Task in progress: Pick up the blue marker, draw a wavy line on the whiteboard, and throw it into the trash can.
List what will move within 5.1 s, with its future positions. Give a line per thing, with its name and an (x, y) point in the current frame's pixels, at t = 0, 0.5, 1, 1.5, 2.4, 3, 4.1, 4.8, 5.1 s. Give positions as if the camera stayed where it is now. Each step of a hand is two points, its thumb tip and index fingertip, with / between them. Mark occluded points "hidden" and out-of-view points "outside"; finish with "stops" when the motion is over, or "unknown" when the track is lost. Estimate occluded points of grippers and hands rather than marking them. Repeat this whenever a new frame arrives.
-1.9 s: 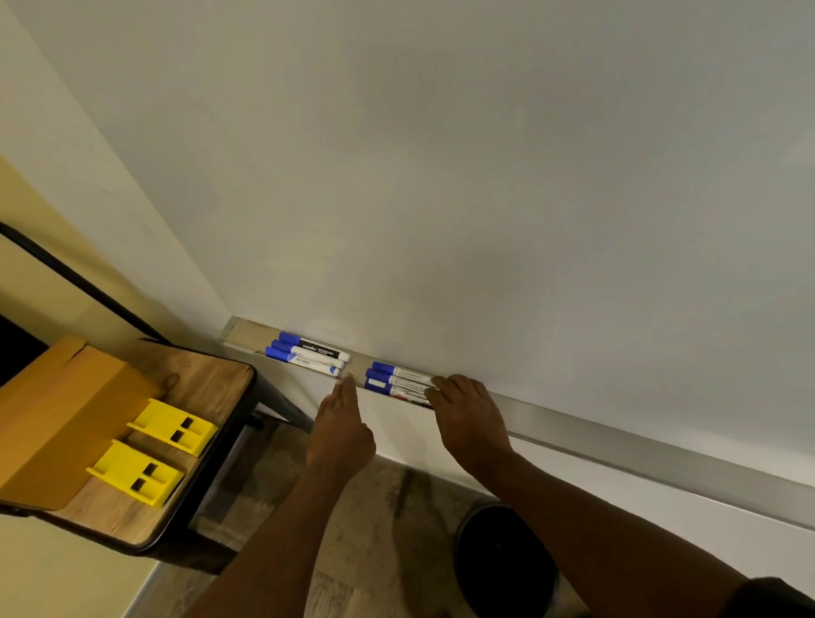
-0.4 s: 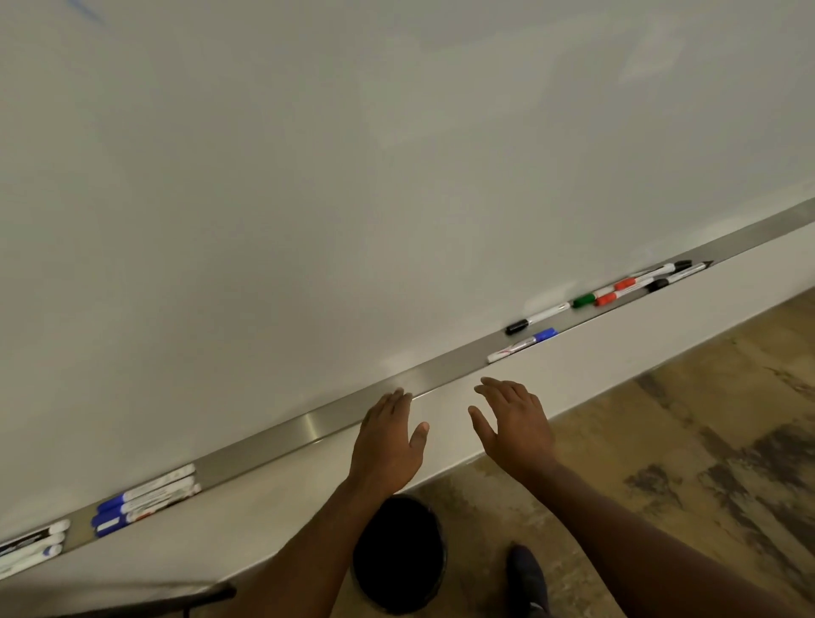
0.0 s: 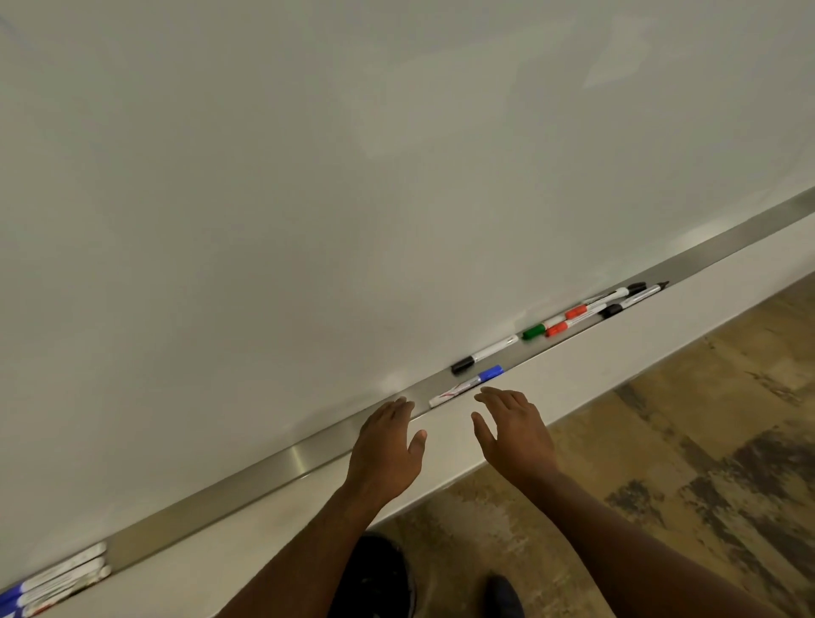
white marker with blue cap: (466, 386) (474, 381) (477, 381) (431, 427) (199, 548) outside hidden hidden hidden
left hand: (427, 423)/(414, 391) (455, 393)/(451, 376) (466, 388)/(463, 374) (442, 430)/(433, 426) (117, 536)/(179, 506) outside/(7, 579) unknown
right hand: (474, 413)/(478, 393) (502, 384)/(500, 367) (490, 379)/(501, 354) (432, 454)/(418, 421) (135, 567)/(143, 571) outside unknown

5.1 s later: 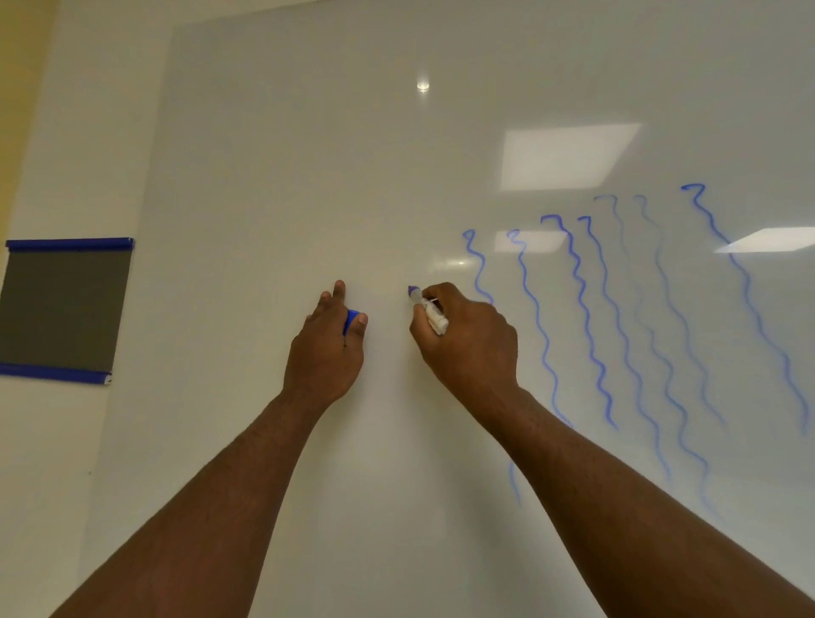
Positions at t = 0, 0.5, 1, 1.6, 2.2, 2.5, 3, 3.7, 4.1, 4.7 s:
white marker with blue cap: (429, 310) (455, 390) (458, 485) (494, 596) outside outside outside outside outside hidden
left hand: (358, 316)/(335, 280) (359, 316)/(335, 281) (359, 319)/(334, 285) (360, 345)/(336, 317) outside outside outside outside outside outside
right hand: (424, 302)/(427, 294) (447, 395)/(447, 392) (460, 499)/(459, 491) outside outside outside outside outside outside unknown

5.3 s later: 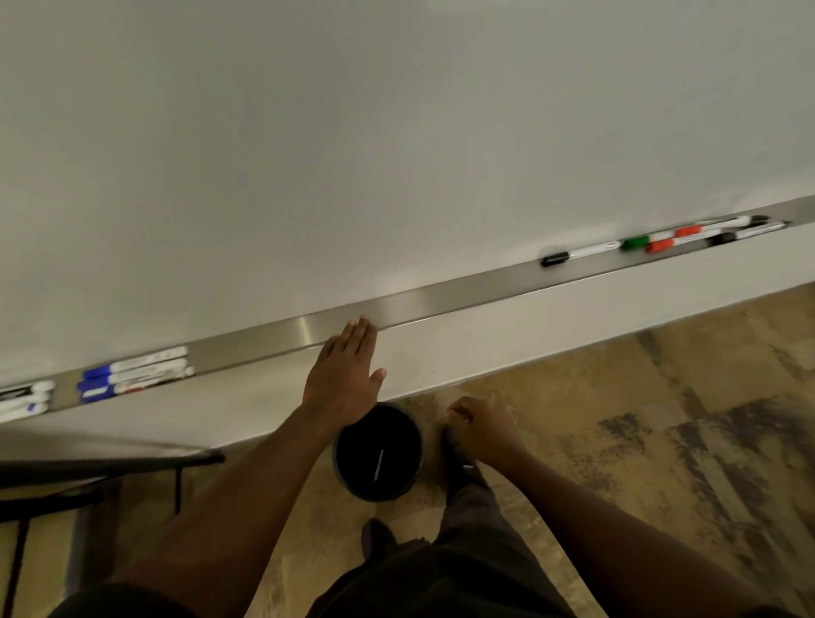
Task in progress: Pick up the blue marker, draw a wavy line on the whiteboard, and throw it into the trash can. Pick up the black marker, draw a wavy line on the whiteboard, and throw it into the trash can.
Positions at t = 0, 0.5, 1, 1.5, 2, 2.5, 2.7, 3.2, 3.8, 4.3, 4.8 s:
white marker with black cap: (581, 252) (581, 252) (576, 259) (494, 256) (358, 326) (314, 325) (317, 310) hidden hidden hidden outside
left hand: (386, 360)/(373, 313) (447, 346)/(439, 296) (448, 344)/(440, 295) (441, 286)/(440, 271) (336, 288)/(370, 297) (249, 257)/(296, 265) (150, 134)/(208, 142) unknown
right hand: (456, 407)/(457, 417) (572, 280)/(569, 264) (577, 269)/(563, 259) (493, 260)/(486, 248) (363, 321)/(338, 346) (315, 323)/(301, 352) (334, 311)/(319, 302) unknown

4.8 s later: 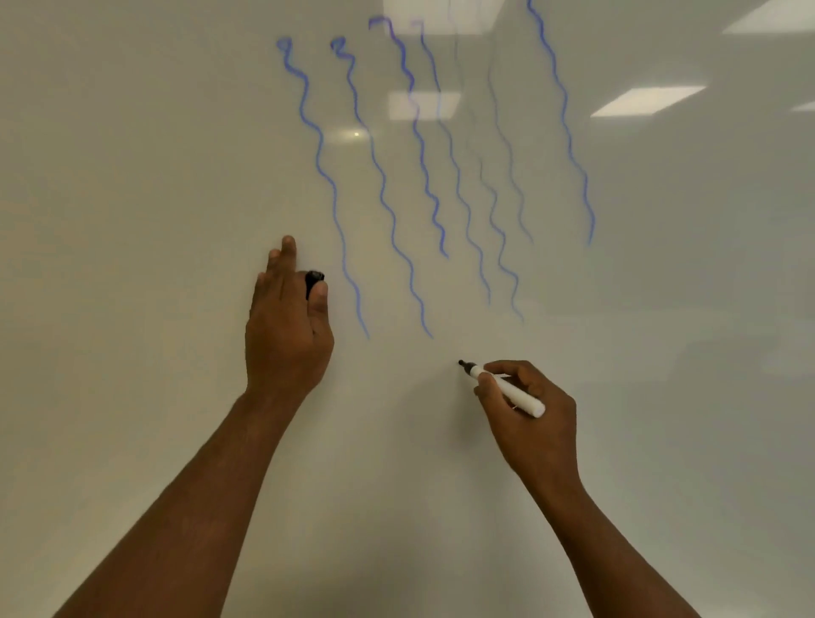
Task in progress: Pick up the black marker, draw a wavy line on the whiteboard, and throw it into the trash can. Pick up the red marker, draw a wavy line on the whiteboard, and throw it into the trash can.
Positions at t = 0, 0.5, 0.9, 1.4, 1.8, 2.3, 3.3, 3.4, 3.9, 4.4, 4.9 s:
white marker with black cap: (502, 389) (496, 549) outside outside outside outside outside outside outside stops
left hand: (313, 288)/(295, 254) (394, 478)/(397, 463) (400, 580)/(410, 576) (408, 605)/(423, 601) outside outside outside outside outside outside outside
right hand: (486, 384)/(483, 379) (484, 565)/(482, 544) outside outside outside outside outside outside outside outside outside

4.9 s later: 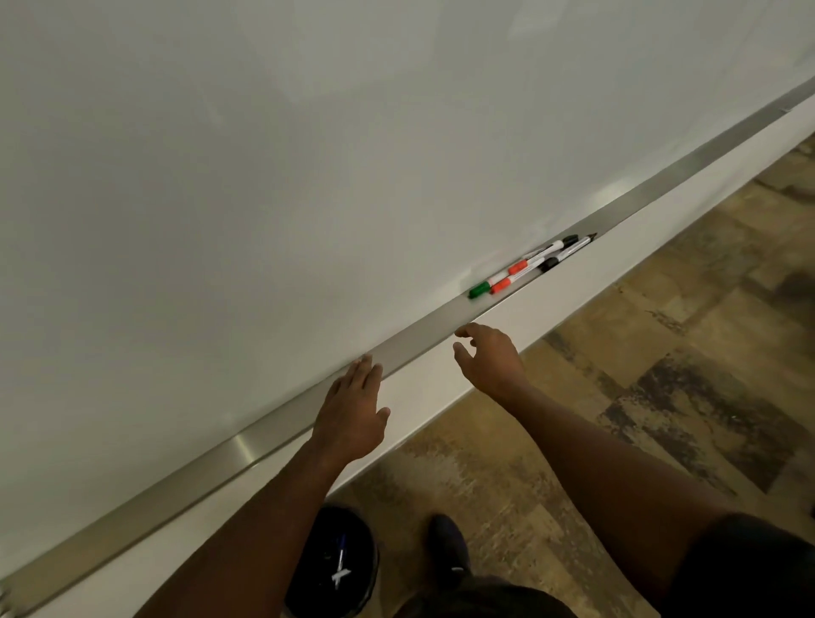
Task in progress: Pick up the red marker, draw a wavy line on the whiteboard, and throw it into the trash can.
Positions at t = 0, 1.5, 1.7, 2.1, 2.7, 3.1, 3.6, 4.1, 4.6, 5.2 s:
white marker with red cap: (514, 276) (496, 287) (491, 281) (454, 327) (322, 447) (190, 491) (81, 528) outside hidden hidden
left hand: (389, 399)/(376, 354) (421, 392)/(413, 337) (421, 391)/(412, 337) (407, 365)/(395, 339) (266, 408)/(298, 410) (130, 480)/(161, 477) outside/(38, 527) unknown
right hand: (455, 341)/(458, 329) (489, 292)/(477, 287) (475, 288)/(472, 281) (462, 288)/(456, 289) (280, 426)/(277, 468) (149, 497)/(141, 536) (33, 563)/(29, 605) outside unknown

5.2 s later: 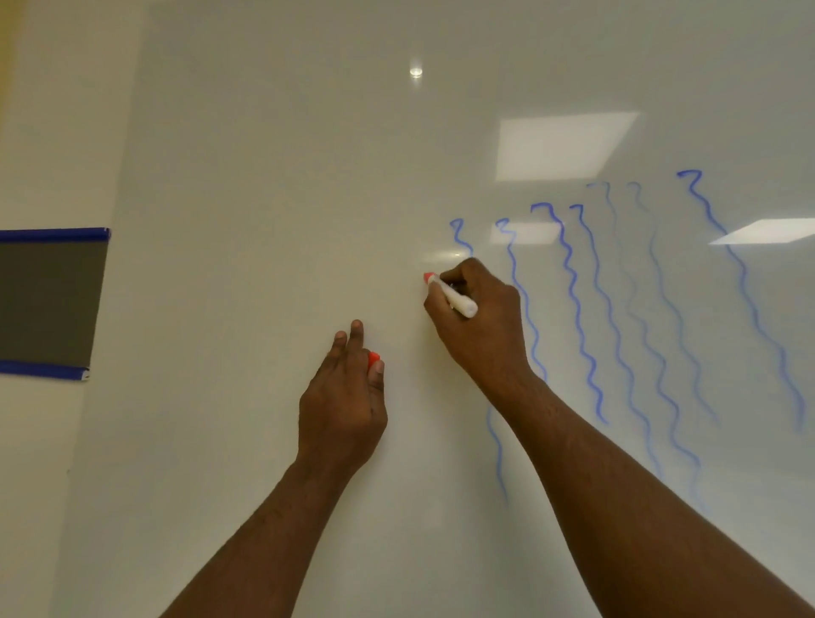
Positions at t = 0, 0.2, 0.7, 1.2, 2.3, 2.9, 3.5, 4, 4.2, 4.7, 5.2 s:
white marker with red cap: (451, 294) (452, 341) (482, 478) outside outside outside outside hidden hidden hidden hidden
left hand: (376, 362)/(356, 327) (378, 364)/(356, 325) (375, 372)/(355, 333) (404, 548)/(425, 543) outside outside outside outside outside outside outside
right hand: (432, 283)/(440, 294) (439, 323)/(445, 334) (468, 479)/(472, 486) outside outside outside outside unknown

